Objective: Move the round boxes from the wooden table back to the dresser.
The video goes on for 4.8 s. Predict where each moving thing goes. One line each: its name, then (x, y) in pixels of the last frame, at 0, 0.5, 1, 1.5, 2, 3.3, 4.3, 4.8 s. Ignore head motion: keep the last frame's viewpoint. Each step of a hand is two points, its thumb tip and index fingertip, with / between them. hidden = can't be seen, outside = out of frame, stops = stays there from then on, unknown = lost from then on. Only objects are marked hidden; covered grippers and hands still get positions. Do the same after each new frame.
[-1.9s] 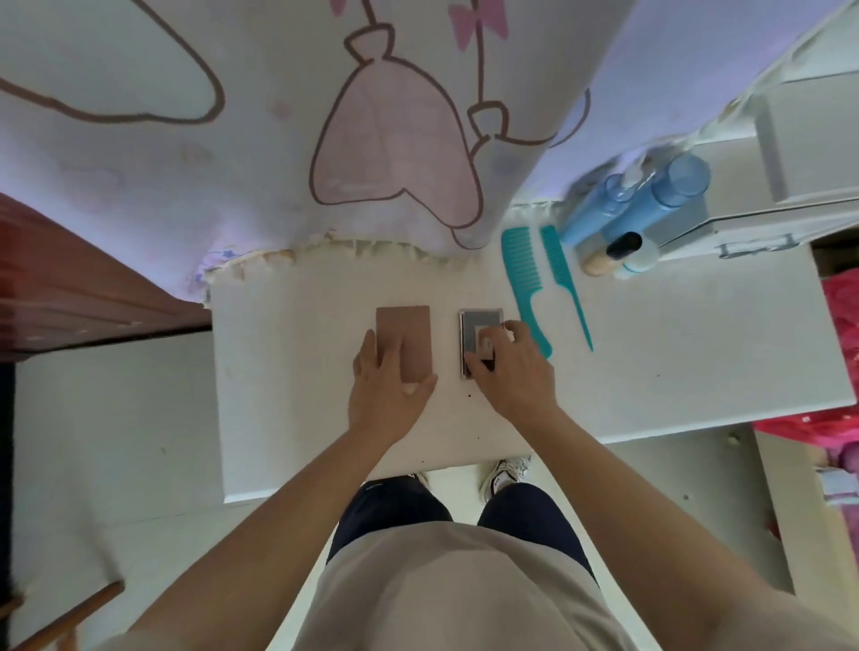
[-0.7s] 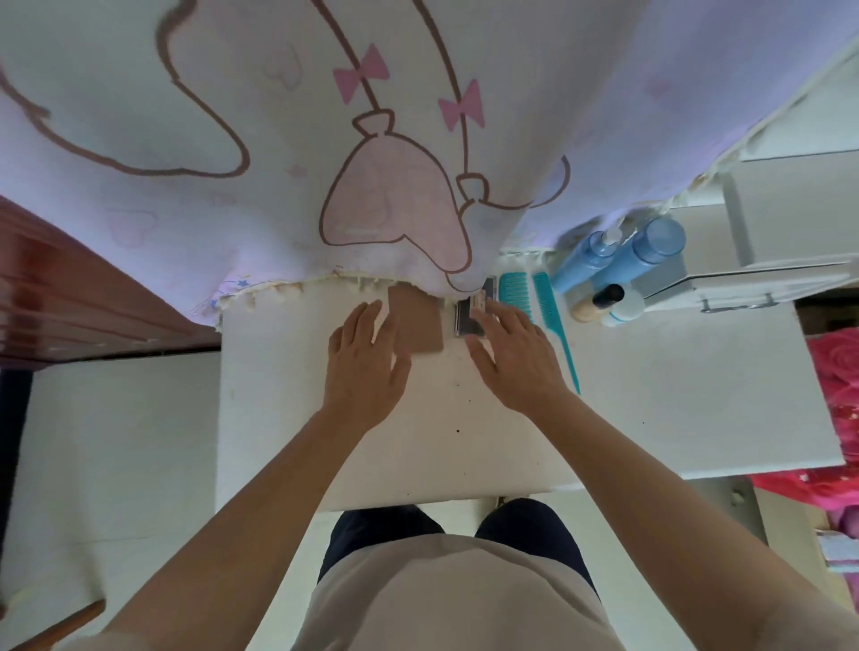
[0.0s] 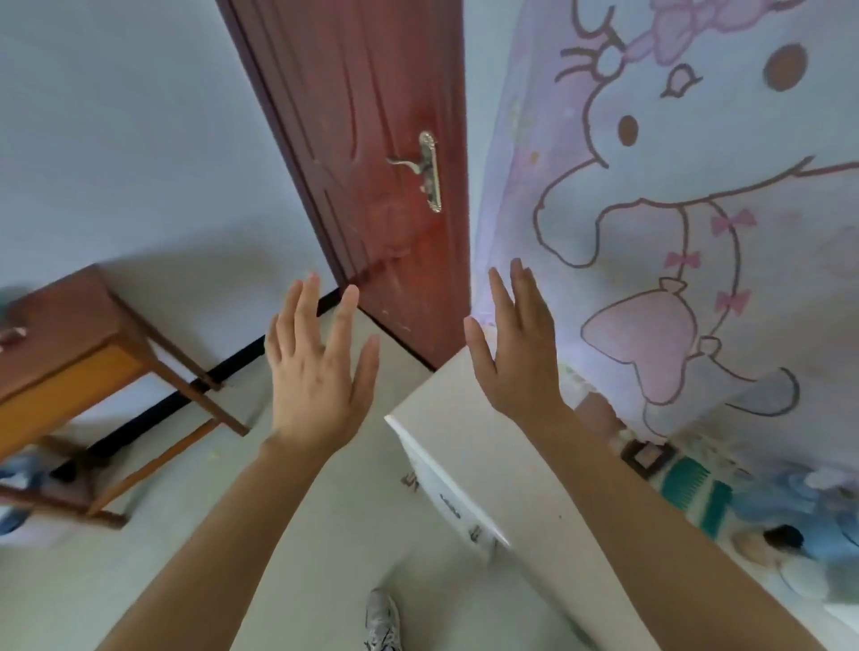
left hand: (369, 335)/(347, 294) outside outside outside outside outside outside outside
right hand: (473, 318)/(496, 273) outside outside outside outside outside outside outside

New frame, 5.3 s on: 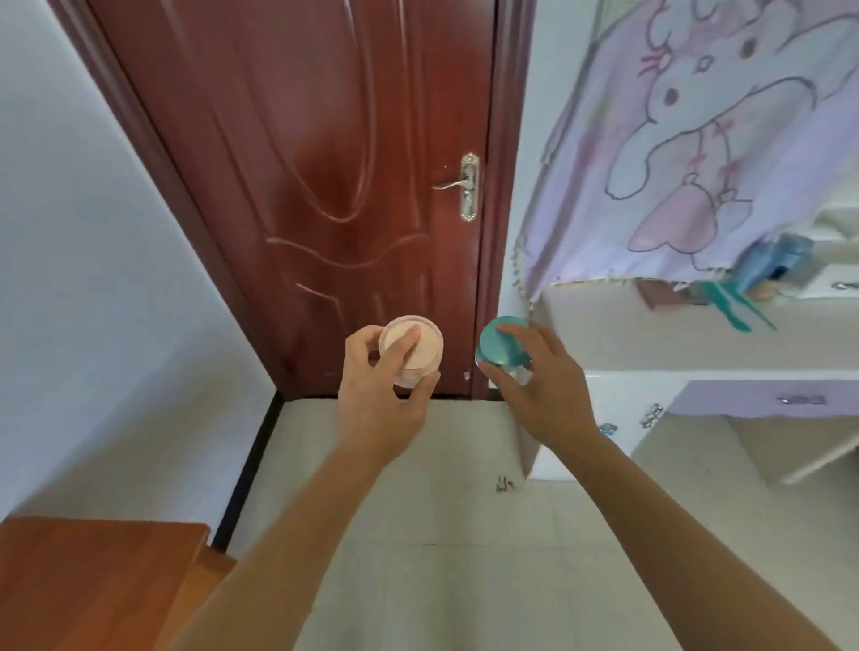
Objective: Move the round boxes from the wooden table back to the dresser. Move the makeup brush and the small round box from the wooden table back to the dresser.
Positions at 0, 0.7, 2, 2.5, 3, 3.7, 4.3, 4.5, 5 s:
round powder box with peach lid: (411, 349) (695, 240) (818, 278) (791, 309) (797, 307) (797, 307) hidden hidden hidden
round teal box: (505, 344) (777, 272) outside (819, 317) (812, 318) (812, 318) hidden hidden hidden
left hand: (433, 378)/(415, 335) (706, 261)/(703, 231) (836, 289)/(810, 266) (806, 317)/(779, 298) (815, 290)/(799, 271) outside outside outside outside
right hand: (485, 365)/(504, 329) (759, 274)/(786, 255) outside (826, 314)/(837, 303) (852, 294)/(848, 285) outside (834, 275)/(805, 262) (805, 372)/(776, 358) (456, 585)/(408, 576)

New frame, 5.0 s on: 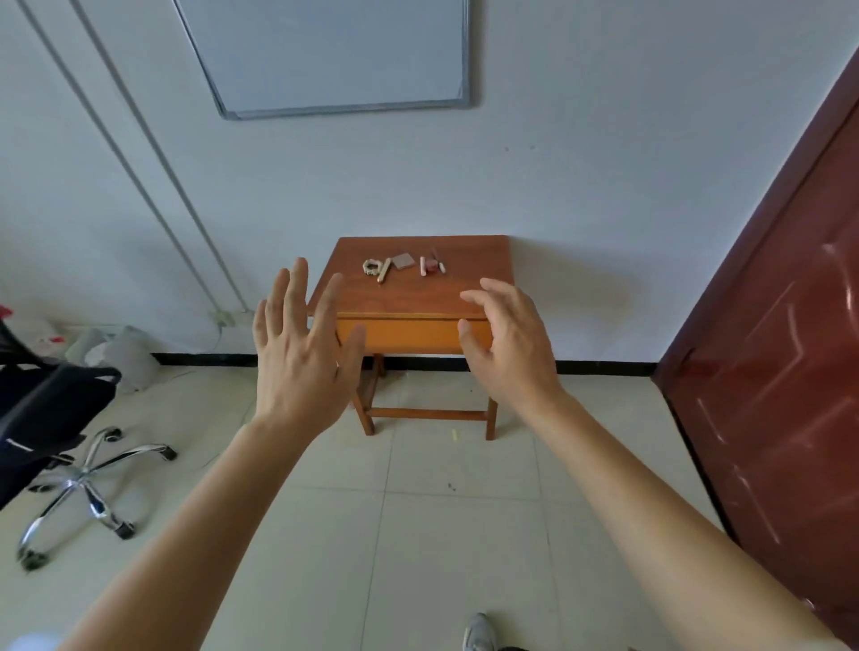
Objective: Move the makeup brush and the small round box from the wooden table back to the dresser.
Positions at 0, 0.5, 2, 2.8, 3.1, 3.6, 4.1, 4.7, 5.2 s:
gold makeup brush: (384, 270) (384, 270) (387, 263) (385, 146) (401, 112) (502, 156) (723, 427) outside hidden
light pink cosmetic tube: (423, 266) (423, 266) hidden (434, 164) (460, 144) (542, 211) (766, 611) hidden hidden
left hand: (356, 328)/(333, 282) (304, 219)/(288, 194) (387, 271)/(387, 251) (381, 153)/(381, 146) (398, 122)/(402, 114) (496, 163)/(507, 151) (700, 421)/(717, 417) outside unknown
right hand: (467, 320)/(468, 295) (374, 220)/(379, 208) (415, 259)/(419, 251) (428, 166)/(431, 156) (453, 145)/(460, 131) (532, 212)/(558, 195) (758, 590)/(841, 642) unknown

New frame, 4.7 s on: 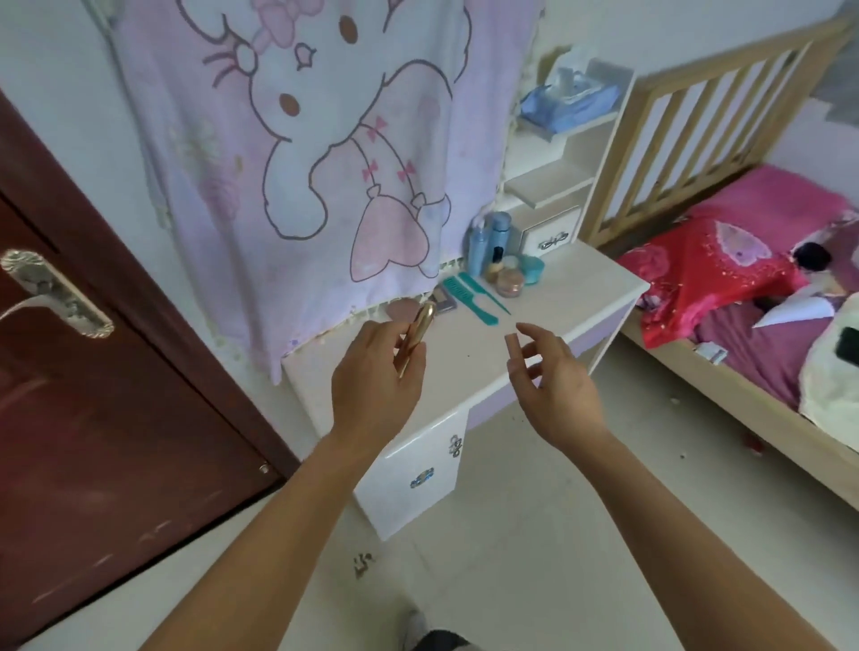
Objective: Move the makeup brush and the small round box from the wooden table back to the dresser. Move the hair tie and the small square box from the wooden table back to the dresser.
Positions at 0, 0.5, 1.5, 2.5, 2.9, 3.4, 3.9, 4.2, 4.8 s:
gold makeup brush: (413, 336) (509, 259) (400, 332) stops
light pink cosmetic tube: (514, 349) (572, 272) (452, 321) (433, 314) stops
left hand: (417, 347)/(412, 342) (512, 263)/(508, 264) (408, 333)/(402, 335) (398, 262)/(373, 260) (390, 276)/(333, 282) unknown
right hand: (512, 347)/(517, 324) (577, 275)/(568, 271) (452, 317)/(439, 314) (448, 238)/(441, 242) (409, 236)/(383, 225) outside unknown

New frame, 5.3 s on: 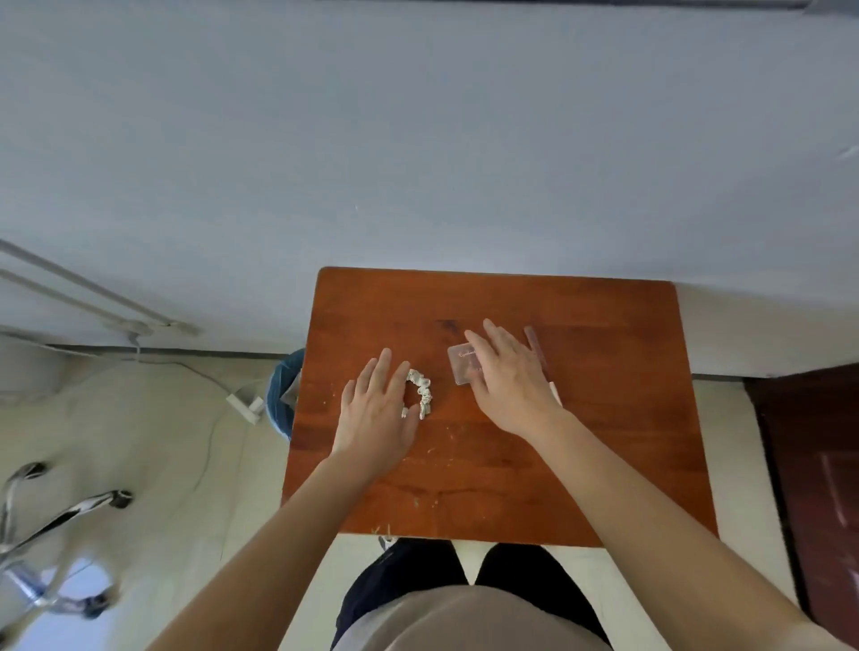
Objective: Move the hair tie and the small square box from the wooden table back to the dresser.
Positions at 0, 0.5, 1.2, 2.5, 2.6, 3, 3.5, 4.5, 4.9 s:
cream scrunchie hair tie: (415, 393) (413, 393) (484, 282) hidden hidden hidden hidden outside hidden
small clear pink square box: (466, 362) (463, 384) (640, 354) hidden hidden hidden hidden outside outside
left hand: (420, 401)/(407, 359) (413, 417)/(411, 408) (474, 296)/(474, 278) unknown
right hand: (472, 365)/(470, 325) (465, 403)/(459, 373) (611, 375)/(659, 330) unknown

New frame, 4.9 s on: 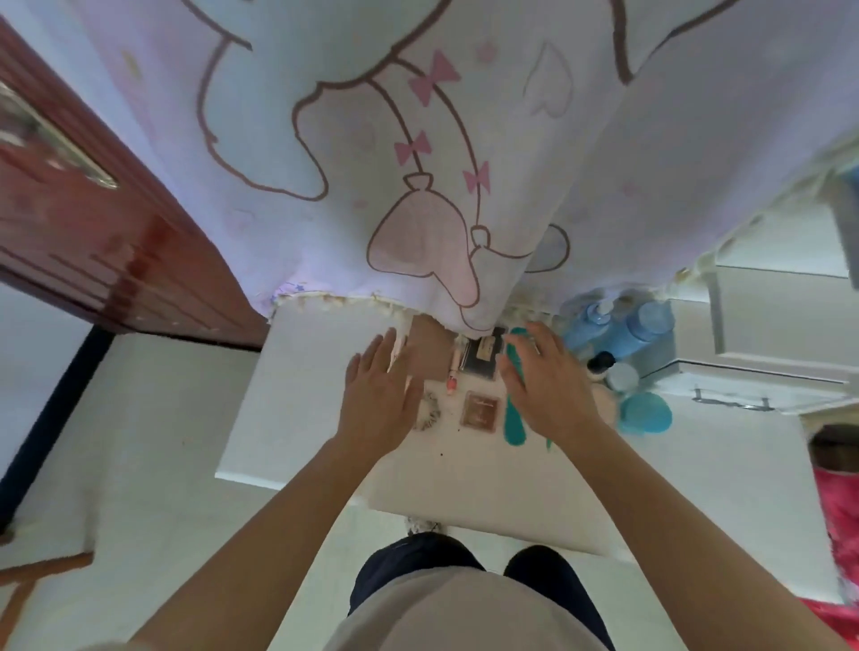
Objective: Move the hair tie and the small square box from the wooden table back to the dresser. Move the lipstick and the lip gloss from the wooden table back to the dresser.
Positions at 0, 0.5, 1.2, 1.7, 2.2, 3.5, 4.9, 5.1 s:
left hand: (415, 375)/(407, 349) outside unknown
right hand: (506, 356)/(511, 340) (349, 548)/(339, 475) unknown

